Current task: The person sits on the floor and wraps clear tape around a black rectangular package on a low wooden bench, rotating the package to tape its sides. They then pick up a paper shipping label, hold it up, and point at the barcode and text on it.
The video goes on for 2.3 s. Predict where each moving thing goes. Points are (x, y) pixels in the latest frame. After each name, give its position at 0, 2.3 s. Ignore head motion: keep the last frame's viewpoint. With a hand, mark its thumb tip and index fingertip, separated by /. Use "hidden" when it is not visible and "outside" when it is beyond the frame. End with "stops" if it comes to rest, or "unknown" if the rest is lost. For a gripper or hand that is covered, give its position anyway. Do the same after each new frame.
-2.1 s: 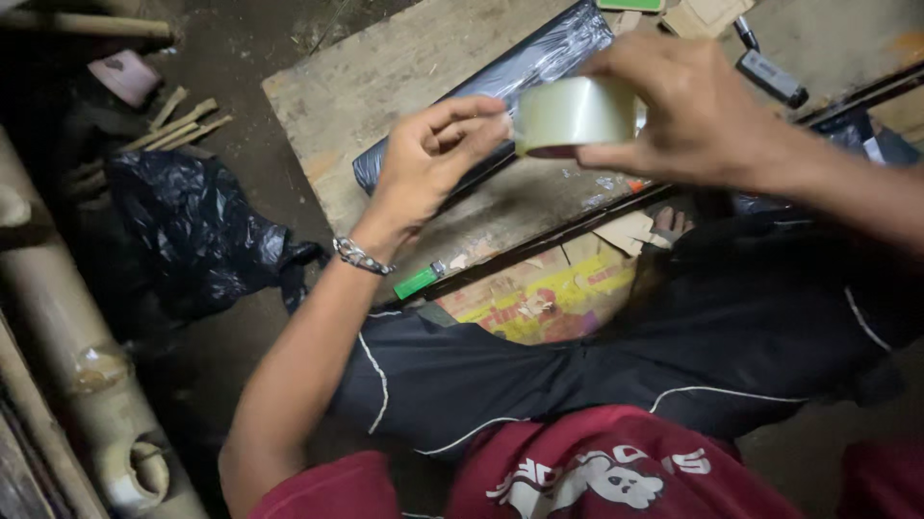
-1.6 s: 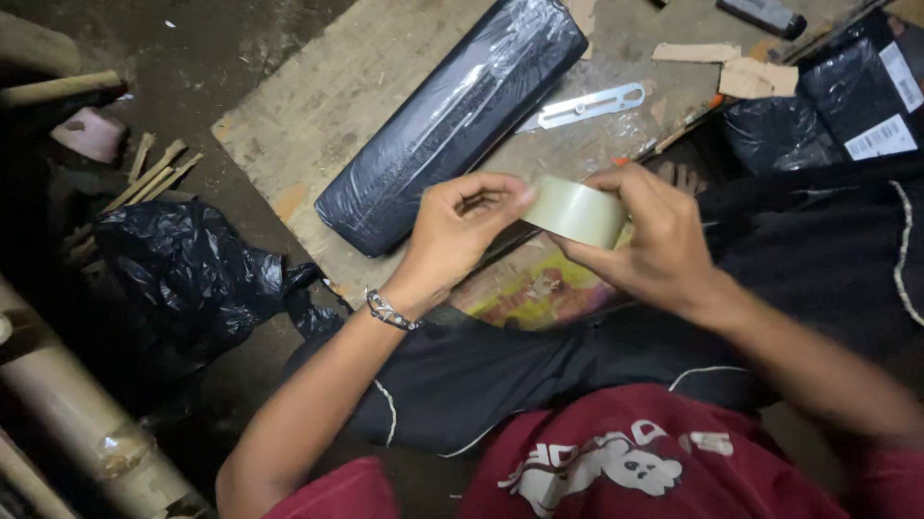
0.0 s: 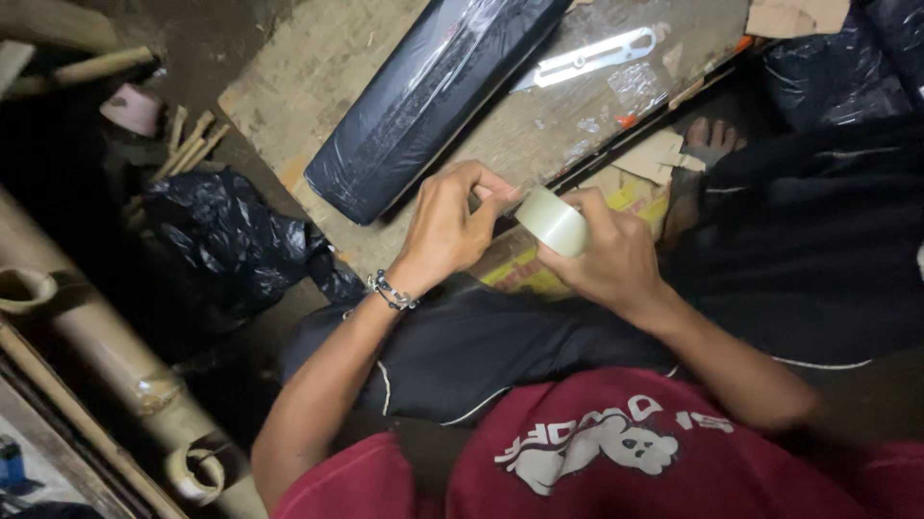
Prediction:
clear tape roll: (552, 221) (560, 75)
right hand: (541, 239)/(565, 200) (553, 102)/(582, 40)

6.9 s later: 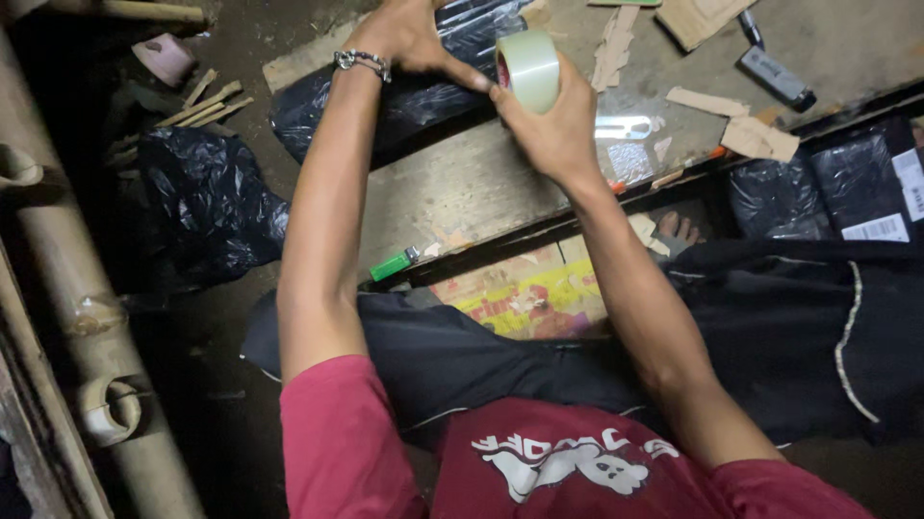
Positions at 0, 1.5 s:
clear tape roll: (527, 69) (497, 88)
right hand: (495, 86)/(515, 66) (476, 104)/(498, 88)

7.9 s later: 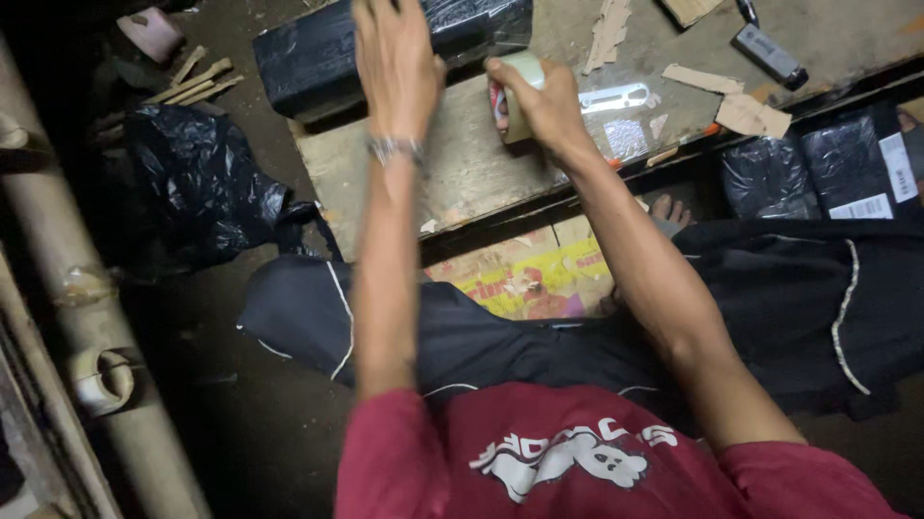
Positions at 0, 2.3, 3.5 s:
clear tape roll: (515, 95) (534, 111) (539, 117)
long black wrapped package: (393, 43) (405, 70) (405, 70)
silver utility knife: (609, 99) hidden (591, 74)
left hand: (425, 46)/outside (540, 98)/(518, 71) (557, 110)/(532, 86)
right hand: (496, 63)/(496, 86) (598, 57)/(566, 33) (569, 56)/(575, 39)

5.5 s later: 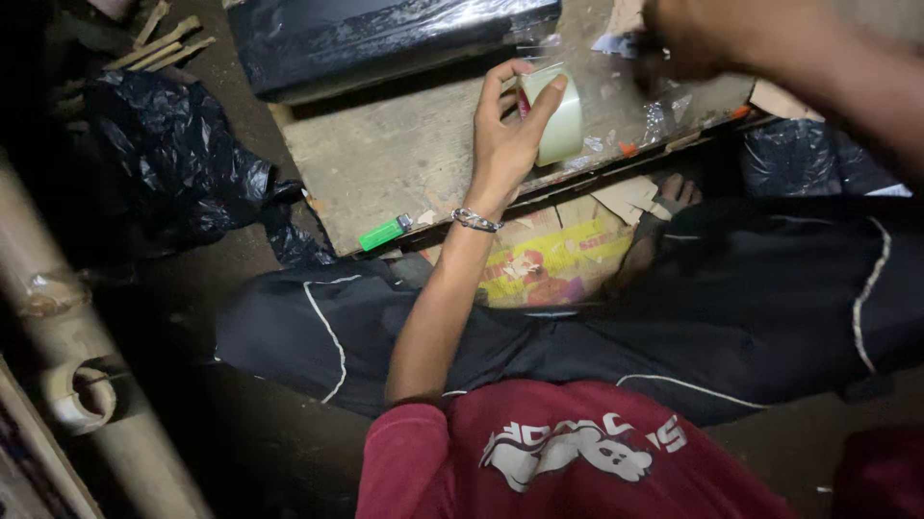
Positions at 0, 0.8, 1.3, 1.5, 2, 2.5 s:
silver utility knife: (621, 45) (575, 28) (555, 45) (554, 48) (601, 63) hidden
right hand: (652, 73)/(676, 38) (621, 21)/(612, 15) (605, 34)/(567, 15) (610, 43)/(577, 20) (624, 57)/(617, 47) (567, 47)/outside

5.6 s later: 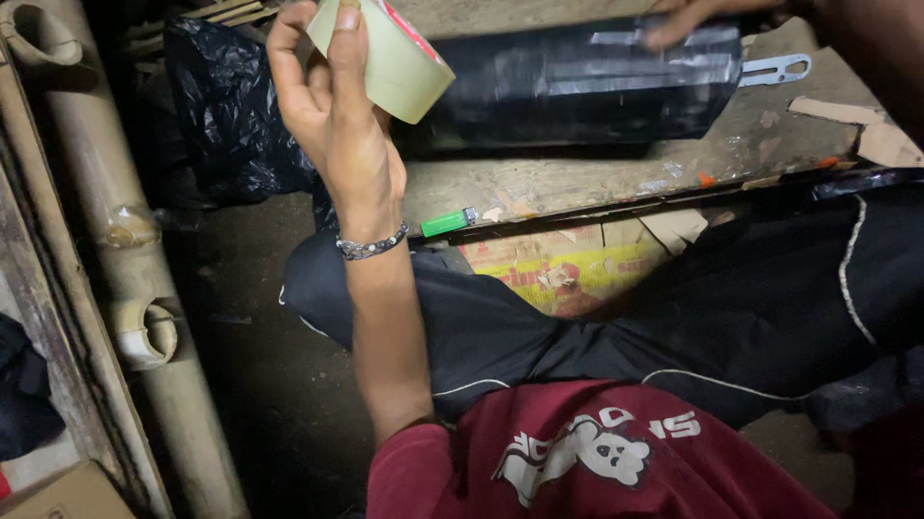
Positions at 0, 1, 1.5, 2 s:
clear tape roll: (384, 55) (397, 51) (399, 43) (436, 15)
long black wrapped package: (566, 87) (533, 46) (534, 58) (535, 77)
left hand: (346, 30)/(316, 10) (365, 21)/(329, 2) (369, 21)/(326, 1) (392, 10)/outside
right hand: (634, 77)/(652, 14) (607, 95)/(599, 9) unknown

